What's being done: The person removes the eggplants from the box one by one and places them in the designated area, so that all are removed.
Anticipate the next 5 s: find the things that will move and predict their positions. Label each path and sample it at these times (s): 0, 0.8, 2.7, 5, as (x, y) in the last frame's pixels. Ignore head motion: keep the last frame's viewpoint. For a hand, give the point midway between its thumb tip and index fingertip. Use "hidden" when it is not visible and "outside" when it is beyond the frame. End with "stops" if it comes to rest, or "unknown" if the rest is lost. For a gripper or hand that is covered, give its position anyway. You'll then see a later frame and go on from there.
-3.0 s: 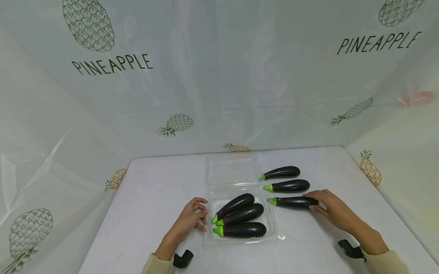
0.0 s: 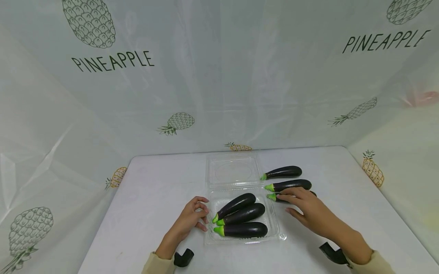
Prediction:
right hand: (285, 207) (270, 209) (252, 231) (260, 225)

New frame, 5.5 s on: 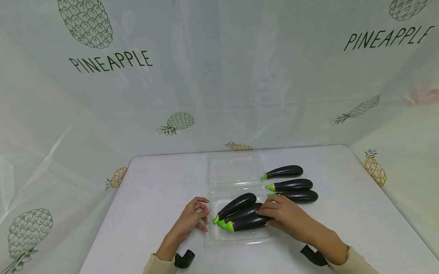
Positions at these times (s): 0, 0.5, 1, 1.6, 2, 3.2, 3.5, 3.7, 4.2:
dark purple eggplant: (248, 222) (251, 220) (254, 219) (260, 216) (265, 214) (275, 212) (281, 211) (284, 210) (293, 205)
right hand: (265, 222) (268, 221) (272, 219) (278, 218) (283, 216) (293, 214) (299, 213) (303, 212) (312, 209)

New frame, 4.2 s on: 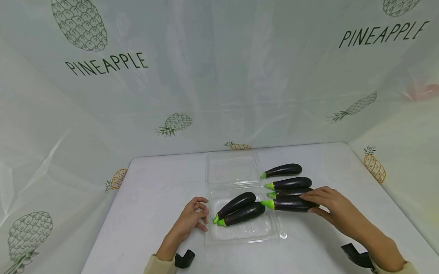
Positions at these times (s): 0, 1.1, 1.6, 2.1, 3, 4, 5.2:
dark purple eggplant: (291, 204) (306, 204) (300, 212) (295, 209) stops
right hand: (310, 207) (325, 208) (317, 213) (313, 211) (304, 211) (282, 214) (263, 211)

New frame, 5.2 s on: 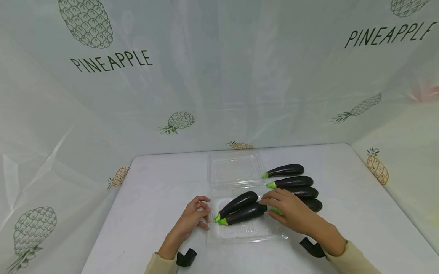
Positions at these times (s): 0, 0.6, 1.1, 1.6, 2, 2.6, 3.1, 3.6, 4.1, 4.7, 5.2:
dark purple eggplant: (244, 214) (244, 214) (244, 214) (244, 214) (244, 215) (244, 217) (245, 220) (250, 215) (257, 212) (270, 212) (280, 213)
right hand: (265, 211) (261, 212) (258, 212) (257, 213) (257, 214) (259, 218) (260, 220) (266, 215) (275, 210) (289, 212) (299, 214)

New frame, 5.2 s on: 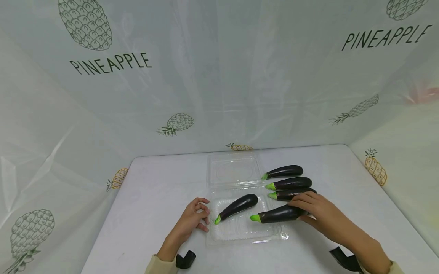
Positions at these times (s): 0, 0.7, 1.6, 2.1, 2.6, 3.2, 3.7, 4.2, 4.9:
dark purple eggplant: (279, 214) (291, 214) (307, 216) (314, 218) (310, 226) (307, 227) (304, 223) (301, 220) (300, 219)
right hand: (298, 215) (309, 217) (326, 220) (334, 224) (329, 231) (324, 231) (321, 226) (318, 223) (317, 220)

